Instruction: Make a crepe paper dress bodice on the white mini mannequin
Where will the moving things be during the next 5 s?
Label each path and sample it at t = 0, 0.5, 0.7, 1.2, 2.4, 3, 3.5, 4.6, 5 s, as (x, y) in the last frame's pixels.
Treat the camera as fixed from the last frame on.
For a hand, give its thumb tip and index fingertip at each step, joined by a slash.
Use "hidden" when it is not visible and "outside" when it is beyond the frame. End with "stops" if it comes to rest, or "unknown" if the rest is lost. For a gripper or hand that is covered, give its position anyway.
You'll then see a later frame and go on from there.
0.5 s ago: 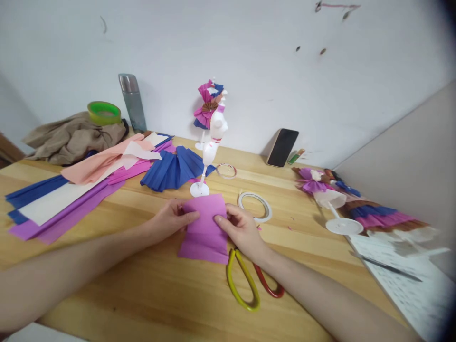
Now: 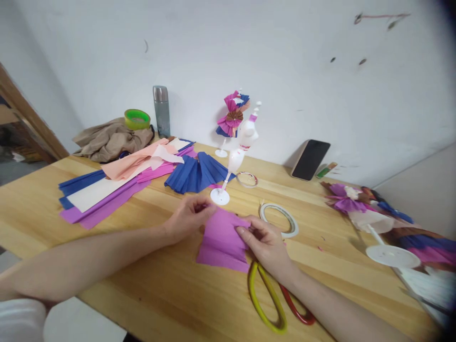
purple crepe paper square: (224, 240) (224, 238) (200, 219) (189, 214) stops
pale pinkish-white crepe paper strip: (167, 155) (168, 148) (169, 145) (239, 168) (250, 145) (246, 145) (242, 147) (245, 150) (246, 146)
right hand: (235, 226)/(234, 233) (234, 225)/(233, 231) (215, 231)/(208, 221) (225, 193)/(253, 141) (288, 140)/(285, 142) (257, 138)/(268, 141) (255, 137)/(265, 144) (258, 136)/(276, 143) (260, 135)/(278, 141)

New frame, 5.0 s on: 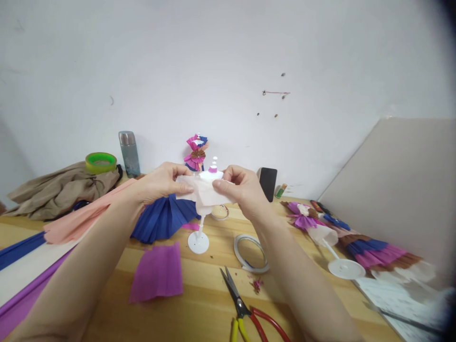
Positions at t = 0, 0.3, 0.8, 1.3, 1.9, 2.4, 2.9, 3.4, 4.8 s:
pale pinkish-white crepe paper strip: (204, 191) (205, 190) (204, 181) (214, 192) (216, 190) (214, 190) (214, 190) (218, 188) (194, 197)
left hand: (196, 190)/(193, 186) (185, 174)/(185, 161) (206, 191)/(194, 200) (214, 185)/(209, 186) (220, 181)/(218, 175) (215, 177)/(217, 181) (213, 172)/(215, 182) (205, 165)/(212, 174) (187, 165)/(196, 179)
right hand: (211, 183)/(228, 186) (213, 181)/(228, 185) (216, 181)/(225, 187) (218, 184)/(225, 190) (221, 180)/(229, 190) (222, 182)/(228, 191) (222, 185)/(226, 193) (230, 181)/(229, 185) (209, 209)/(207, 211)

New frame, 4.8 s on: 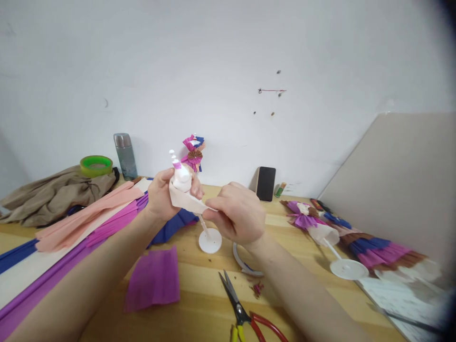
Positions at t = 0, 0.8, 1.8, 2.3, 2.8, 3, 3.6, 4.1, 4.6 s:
pale pinkish-white crepe paper strip: (187, 200) (200, 192) (201, 202) (209, 208) (216, 210) (211, 196) (211, 188) stops
white mini mannequin on a stand: (194, 205) (197, 210) (202, 223) (210, 225) (208, 224) (203, 214) (207, 206) stops
left hand: (180, 168)/(190, 181) (183, 169)/(194, 179) (192, 178)/(209, 193) (205, 184)/(212, 165) (220, 193)/(223, 177) (213, 180)/(213, 184) (201, 169)/(208, 176) (216, 187)/(214, 182) (218, 192)/(216, 191)
right hand: (202, 213)/(202, 215) (219, 170)/(218, 184) (220, 178)/(215, 188) (218, 176)/(220, 186) (217, 180)/(220, 167) (222, 173)/(222, 170) (214, 180)/(213, 167) (212, 182)/(211, 164) (212, 182)/(210, 167)

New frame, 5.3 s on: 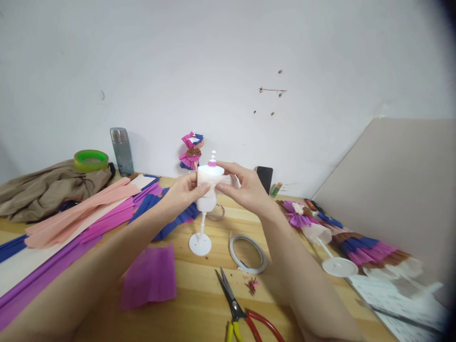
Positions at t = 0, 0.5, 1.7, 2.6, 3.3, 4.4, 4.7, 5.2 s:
left hand: (216, 184)/(215, 181) (211, 181)/(216, 176) (211, 176)/(213, 170) (209, 175)/(214, 176) (209, 184)/(221, 179) (202, 178)/(210, 177) (204, 178)/(210, 171) (206, 178)/(211, 171)
right hand: (217, 183)/(210, 164) (220, 183)/(211, 166) (213, 181)/(217, 166) (212, 188)/(220, 191) (211, 196)/(227, 194) (221, 184)/(236, 191) (224, 179)/(229, 183) (221, 180)/(226, 185)

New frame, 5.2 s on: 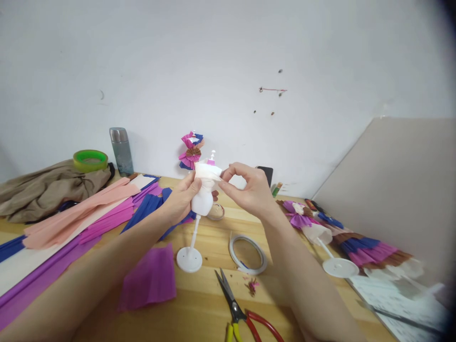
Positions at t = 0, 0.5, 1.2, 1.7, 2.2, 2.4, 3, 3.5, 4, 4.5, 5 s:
left hand: (206, 178)/(211, 171) (208, 182)/(211, 176) (214, 189)/(211, 176) (210, 186)/(211, 177) (209, 184)/(210, 181) (210, 183)/(210, 181) (212, 184)/(210, 181) (216, 188)/(212, 184) (213, 185)/(214, 183) stops
right hand: (221, 180)/(226, 185) (219, 180)/(219, 181) (218, 182)/(219, 170) (220, 187)/(220, 188) (216, 189)/(221, 194) (214, 188)/(216, 192) (214, 187)/(220, 189) (211, 188)/(223, 188) (218, 189)/(224, 190) (218, 183)/(223, 187) (214, 187)/(223, 188)

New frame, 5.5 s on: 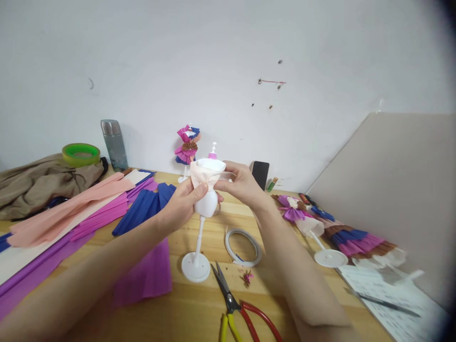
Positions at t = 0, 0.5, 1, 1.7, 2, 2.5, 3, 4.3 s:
pale pinkish-white crepe paper strip: (207, 175) (211, 178) (197, 167) (198, 168) (199, 167) (200, 168) (202, 167) (204, 164)
white mini mannequin on a stand: (206, 204) (207, 206) (199, 192) (197, 194) (199, 193) (201, 195) (199, 191) (201, 190)
left hand: (211, 183)/(217, 181) (212, 191)/(223, 185) (203, 172)/(203, 167) (196, 169)/(200, 176) (196, 170)/(202, 177) (199, 171)/(204, 178) (200, 171)/(205, 171) (193, 174)/(194, 183)
right hand: (210, 185)/(218, 182) (209, 193)/(214, 183) (207, 170)/(205, 172) (200, 179)/(206, 181) (201, 177)/(209, 180) (202, 178)/(210, 180) (197, 180)/(200, 177) (202, 174)/(203, 175)

